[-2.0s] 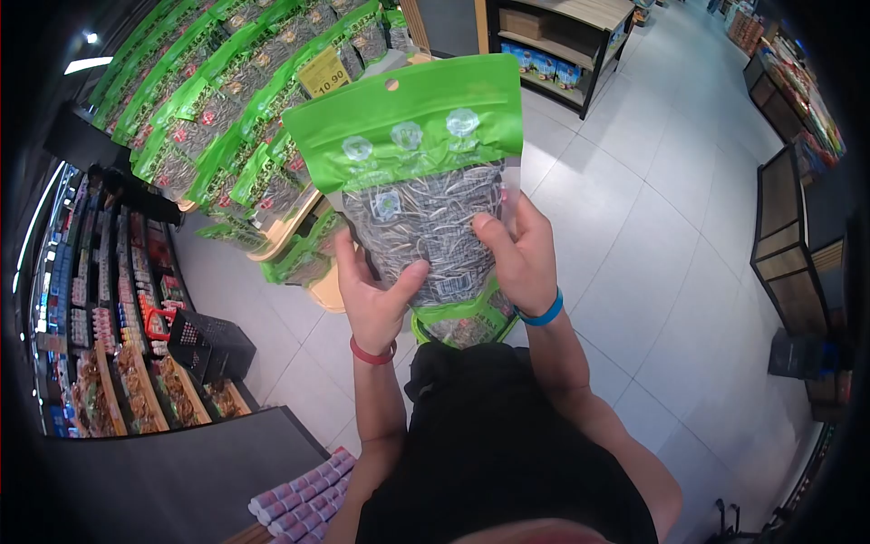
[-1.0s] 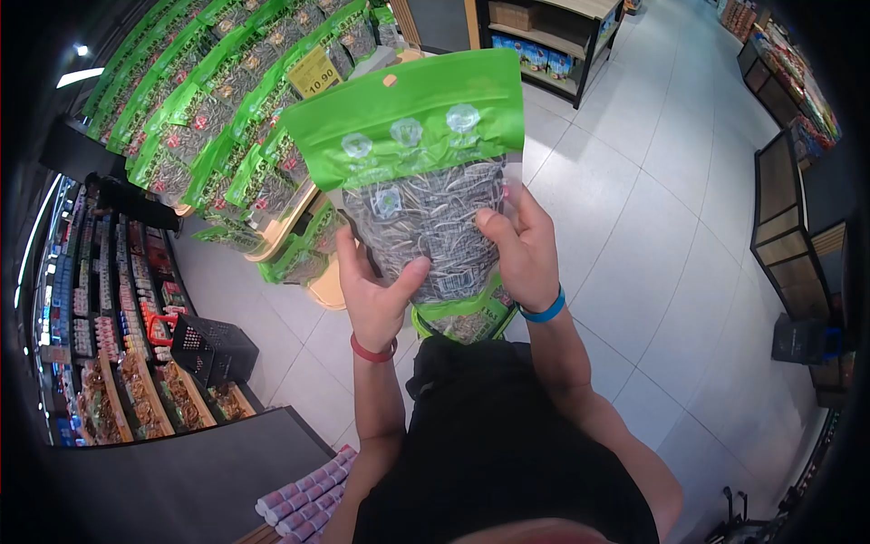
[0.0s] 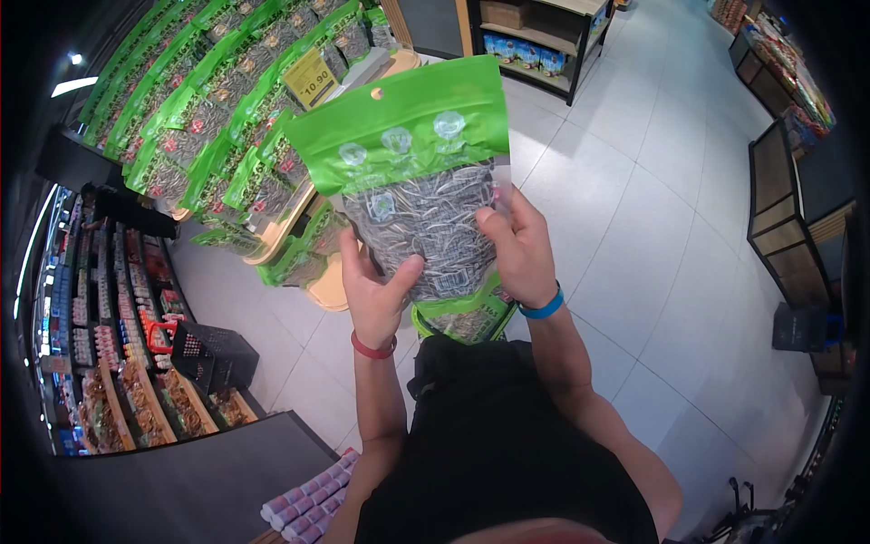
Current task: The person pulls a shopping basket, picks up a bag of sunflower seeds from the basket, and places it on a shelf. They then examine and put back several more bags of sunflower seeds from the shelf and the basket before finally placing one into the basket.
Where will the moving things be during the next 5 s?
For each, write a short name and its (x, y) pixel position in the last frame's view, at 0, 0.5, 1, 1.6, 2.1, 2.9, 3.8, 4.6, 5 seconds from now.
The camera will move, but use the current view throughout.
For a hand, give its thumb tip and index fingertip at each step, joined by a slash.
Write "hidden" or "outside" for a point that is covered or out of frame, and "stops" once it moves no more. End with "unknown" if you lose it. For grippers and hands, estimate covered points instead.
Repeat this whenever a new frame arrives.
green bag of sunflower seeds: (411, 188) (409, 193) (416, 193) (426, 192) (416, 190) (396, 206) (426, 186) (374, 197) (354, 184)
right hand: (485, 213)/(468, 185) (491, 206)/(468, 197) (495, 203)/(470, 193) (472, 223)/(474, 182) (472, 209)/(464, 181) (446, 171)/(428, 185) (458, 194)/(448, 166) (402, 205)/(399, 195) (374, 194)/(380, 183)

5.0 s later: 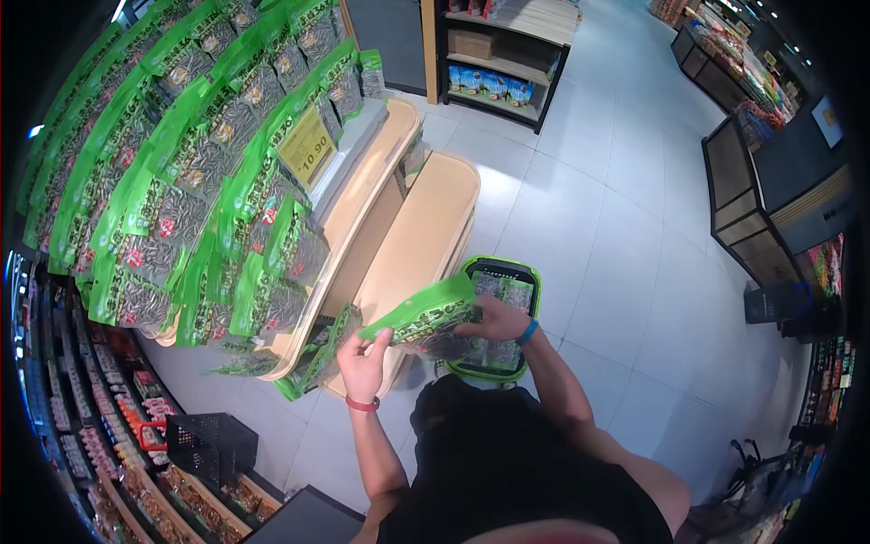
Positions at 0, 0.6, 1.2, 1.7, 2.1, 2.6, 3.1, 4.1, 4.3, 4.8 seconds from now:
green bag of sunflower seeds: (428, 321) (411, 299) (377, 277) (367, 277) stops
left hand: (385, 333)/(382, 330) (386, 297)/(386, 300) (363, 273)/(360, 274) (353, 277)/(350, 279) (347, 279)/(347, 280) (356, 279)/(349, 280) (361, 277)/(357, 267) (466, 416)/(454, 407) (466, 413)/(456, 405) (464, 388)/(461, 383)
right hand: (458, 332)/(453, 312) (446, 304)/(448, 289) (492, 362)/(491, 359) (489, 370)/(488, 369) (485, 372)/(485, 370) (481, 370)/(481, 368) (478, 375)/(480, 372) (500, 346)/(513, 350) (494, 344)/(521, 347) (499, 341)/(507, 346)

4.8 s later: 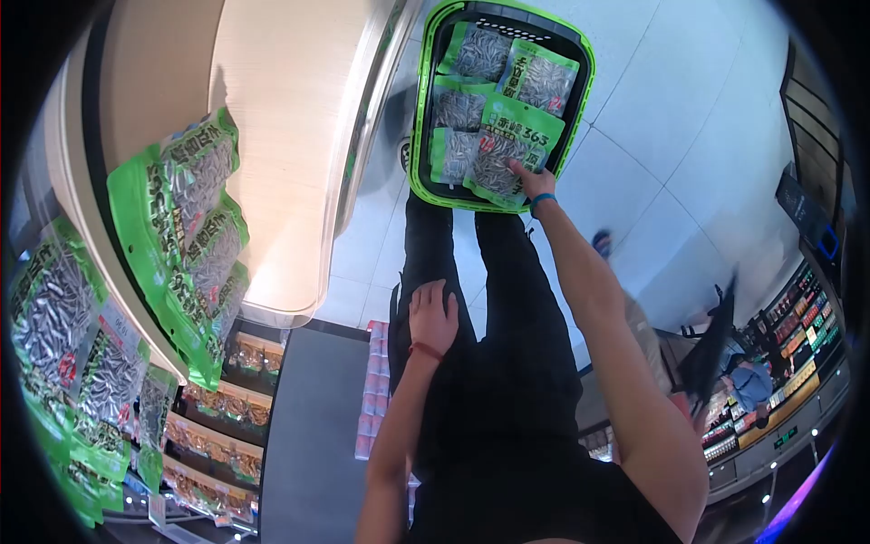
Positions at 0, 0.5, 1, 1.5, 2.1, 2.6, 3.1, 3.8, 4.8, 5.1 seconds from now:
green bag of sunflower seeds: (511, 150) (499, 296) (360, 489) (288, 499) outside outside outside outside outside (224, 518)
left hand: (451, 296)/(443, 282) (435, 349)/(425, 304) (364, 516)/(360, 485) (308, 512)/(292, 476) outside outside outside outside (364, 530)/(301, 513) (305, 467)/(257, 448)
right hand: (511, 165)/(523, 168) (533, 329)/(530, 288) (429, 509)/(429, 465) (343, 535)/(336, 503) outside outside outside outside outside unknown

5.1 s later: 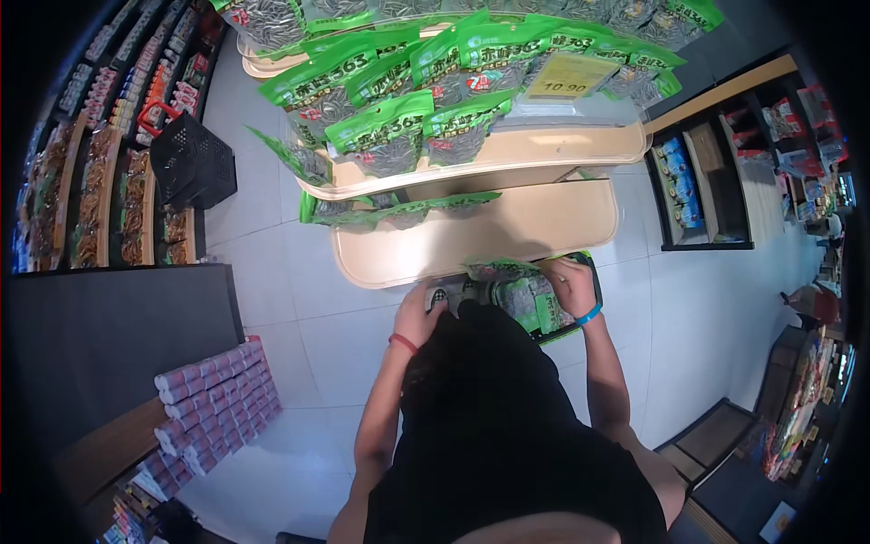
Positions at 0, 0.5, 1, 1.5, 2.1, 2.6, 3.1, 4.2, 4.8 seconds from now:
green bag of sunflower seeds: (506, 275) (520, 208) (509, 202) (517, 208) (519, 197) (510, 197) (509, 198) (520, 195) (520, 195)
left hand: (444, 303)/(432, 278) (433, 305)/(417, 290) unknown
right hand: (552, 271)/(544, 266) (543, 205)/(539, 205) (531, 196)/(528, 193) (541, 202)/(539, 200) (536, 191)/(537, 191) (527, 190)/(526, 190) (525, 194)/(522, 186) (538, 292)/(537, 293) (538, 365)/(538, 368)

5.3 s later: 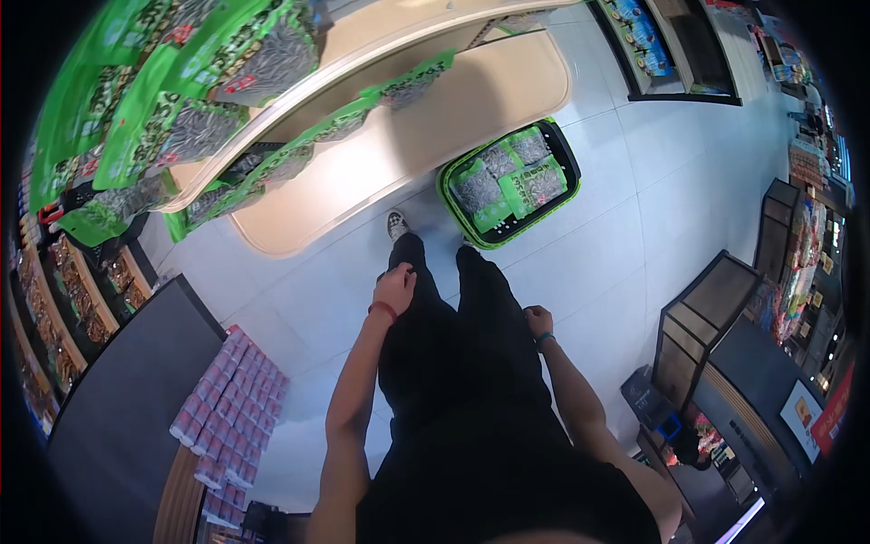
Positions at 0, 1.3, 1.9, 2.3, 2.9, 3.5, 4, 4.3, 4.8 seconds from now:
green bag of sunflower seeds: (534, 188) (529, 187) (517, 210) (535, 244) (609, 290) (611, 301) (600, 313) (610, 310) (577, 181)
left hand: (413, 275)/(410, 269) (474, 268)/(474, 262) (511, 232)/(507, 226) (524, 269)/(529, 262) (572, 306)/(585, 293) (602, 332)/(598, 313) (587, 347)/(578, 323) (582, 335)/(575, 304) (487, 235)/(461, 207)
right hand: (526, 309)/(525, 310) (538, 185)/(528, 166) (529, 215)/(528, 204) (566, 248)/(555, 248) (642, 285)/(626, 298) (641, 284)/(626, 295) (687, 280)/(680, 257) (650, 281)/(646, 260) (603, 181)/(598, 173)

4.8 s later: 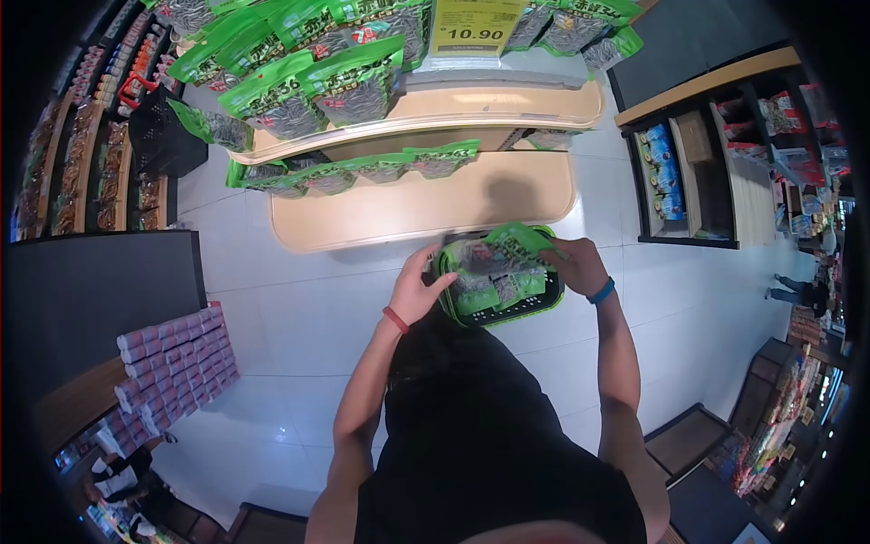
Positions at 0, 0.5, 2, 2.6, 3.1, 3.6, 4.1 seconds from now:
green bag of sunflower seeds: (522, 248) (512, 174) (487, 163) stops
left hand: (448, 273)/(436, 245) (394, 266)/(390, 253) (374, 251)/(371, 239) (372, 251)/(370, 241) (369, 251)/(368, 241) (377, 249)/(377, 241) (412, 251)/(414, 247)
right hand: (545, 254)/(544, 250) (534, 165)/(532, 162) (507, 153)/(503, 147) (509, 154)/(506, 150) (511, 154)/(507, 146) (519, 162)/(522, 143) (507, 320)/(509, 321)

